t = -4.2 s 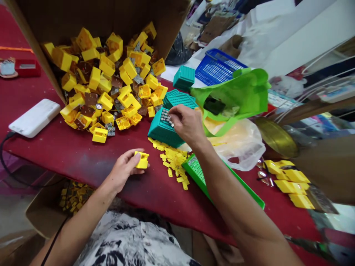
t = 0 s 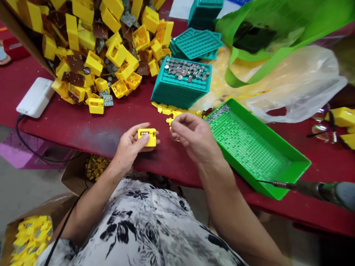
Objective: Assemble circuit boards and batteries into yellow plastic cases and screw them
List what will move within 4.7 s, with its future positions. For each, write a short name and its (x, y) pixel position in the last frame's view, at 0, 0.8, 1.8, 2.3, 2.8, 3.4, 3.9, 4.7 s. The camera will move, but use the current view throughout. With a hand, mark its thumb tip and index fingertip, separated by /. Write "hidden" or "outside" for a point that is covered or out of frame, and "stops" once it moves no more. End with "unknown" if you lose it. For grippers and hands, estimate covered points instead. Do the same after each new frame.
yellow plastic case: (147, 137) (150, 140) (145, 139) (147, 139) (167, 142) (174, 141) (172, 151) (171, 174)
small yellow battery cover: hidden hidden hidden (179, 129) (178, 143) (178, 140) (174, 148) (171, 170)
left hand: (152, 134)/(151, 126) (155, 137)/(153, 130) (148, 134)/(146, 127) (151, 138)/(149, 129) (171, 148)/(170, 131) (176, 147)/(177, 129) (179, 145)/(177, 140) (182, 188)/(176, 160)
right hand: (164, 125)/(174, 125) (175, 128)/(173, 131) (170, 121)/(167, 126) (177, 129)/(180, 132) (180, 144)/(179, 143) (181, 139)/(181, 141) (180, 146)/(181, 142) (189, 177)/(188, 163)

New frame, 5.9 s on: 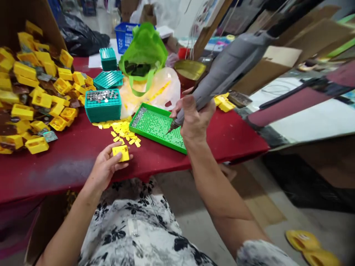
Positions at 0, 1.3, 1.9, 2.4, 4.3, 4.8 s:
grey electric screwdriver: (222, 74) (202, 84) (160, 105) (132, 123) (177, 142) (167, 127)
yellow plastic case: (121, 153) (128, 141) (136, 150) (132, 157) (142, 164) (111, 156)
small yellow battery cover: (120, 151) (127, 139) (135, 147) (130, 153) (142, 160) (110, 153)
left hand: (127, 151)/(122, 142) (134, 139)/(130, 135) (137, 146)/(137, 143) (134, 154)/(134, 149) (141, 160)/(148, 154) (110, 159)/(115, 146)
right hand: (184, 93)/(184, 93) (172, 99)/(173, 100) (203, 75)/(174, 91) (209, 96)/(149, 105) (166, 147)/(172, 143) (191, 103)/(174, 90)

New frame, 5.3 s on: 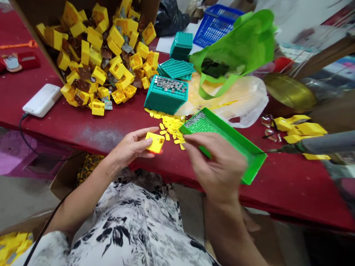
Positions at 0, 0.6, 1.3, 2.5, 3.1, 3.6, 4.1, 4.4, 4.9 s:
yellow plastic case: (155, 143) (136, 137) hidden hidden hidden hidden hidden hidden hidden
yellow plastic case: (98, 108) (98, 108) (98, 108) (101, 115) (111, 118) (119, 131) (122, 125) (110, 123) (109, 129)
yellow plastic case with wired brown board: (119, 96) (119, 96) (119, 100) (116, 104) (124, 117) (139, 127) (155, 130) (158, 127) (159, 126)
small grey-green circuit board: (108, 105) (108, 105) (108, 105) hidden hidden (127, 134) (122, 130) (120, 127) (120, 131)
small yellow battery cover: (155, 139) (136, 134) hidden hidden hidden hidden hidden hidden hidden
left hand: (155, 140)/(159, 129) (134, 137)/(134, 128) (82, 135)/(83, 134) (106, 121)/(99, 107) (116, 125)/(112, 110) (122, 139)/(120, 123) (124, 133)/(124, 117) (114, 128)/(107, 115) (112, 127)/(111, 127)
right hand: (178, 145)/(174, 142) (153, 129)/(150, 125) (119, 103)/(116, 105) (111, 103)/(115, 104) (121, 117)/(123, 119) (138, 121)/(141, 124) (158, 128)/(159, 126) (160, 126)/(159, 126) (137, 130)/(133, 128)

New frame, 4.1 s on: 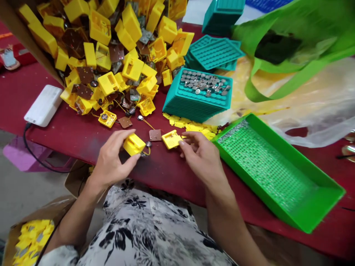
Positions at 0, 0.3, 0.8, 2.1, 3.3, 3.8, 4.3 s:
yellow plastic case: (134, 145) (118, 140) (117, 147) (159, 162) (168, 163) stops
yellow plastic case with wired brown board: (172, 139) (177, 138) stops
small grey-green circuit board: (134, 149) (130, 145) (130, 151) (153, 149) (165, 148) (169, 149) (169, 148)
small round speaker on yellow wires: (149, 144) (147, 144) (151, 146) (175, 154) (174, 165) (177, 166) (177, 166)
left hand: (136, 153)/(135, 133) (123, 146)/(115, 127) (121, 149)/(120, 141) (156, 164)/(164, 157) (169, 166)/(167, 151) (174, 168)/(170, 152) (171, 165)/(170, 152)
right hand: (178, 141)/(179, 136) (182, 143)/(181, 141) (152, 146)/(147, 142) (175, 154)/(174, 155) (179, 166)/(171, 168) (183, 169)/(175, 173) (180, 167)/(174, 163)

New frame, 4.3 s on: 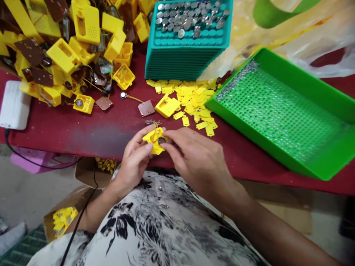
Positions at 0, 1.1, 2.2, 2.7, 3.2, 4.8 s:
yellow plastic case: (155, 140) (152, 156) (145, 159) (134, 156) (120, 147) (134, 152)
small grey-green circuit board: (152, 123) (150, 135) hidden (133, 131) (108, 128) (133, 153)
small round speaker on yellow wires: (161, 141) (158, 161) hidden (132, 160) (119, 151) hidden
left hand: (155, 142)/(155, 128) (163, 151)/(159, 144) (157, 164)/(155, 153) (134, 139)/(141, 142) (118, 136)/(120, 134) (136, 152)/(137, 130)
right hand: (166, 142)/(160, 139) (176, 135)/(171, 136) (127, 138)/(145, 141) (132, 124)/(135, 129) (113, 124)/(111, 130) (139, 148)/(132, 146)

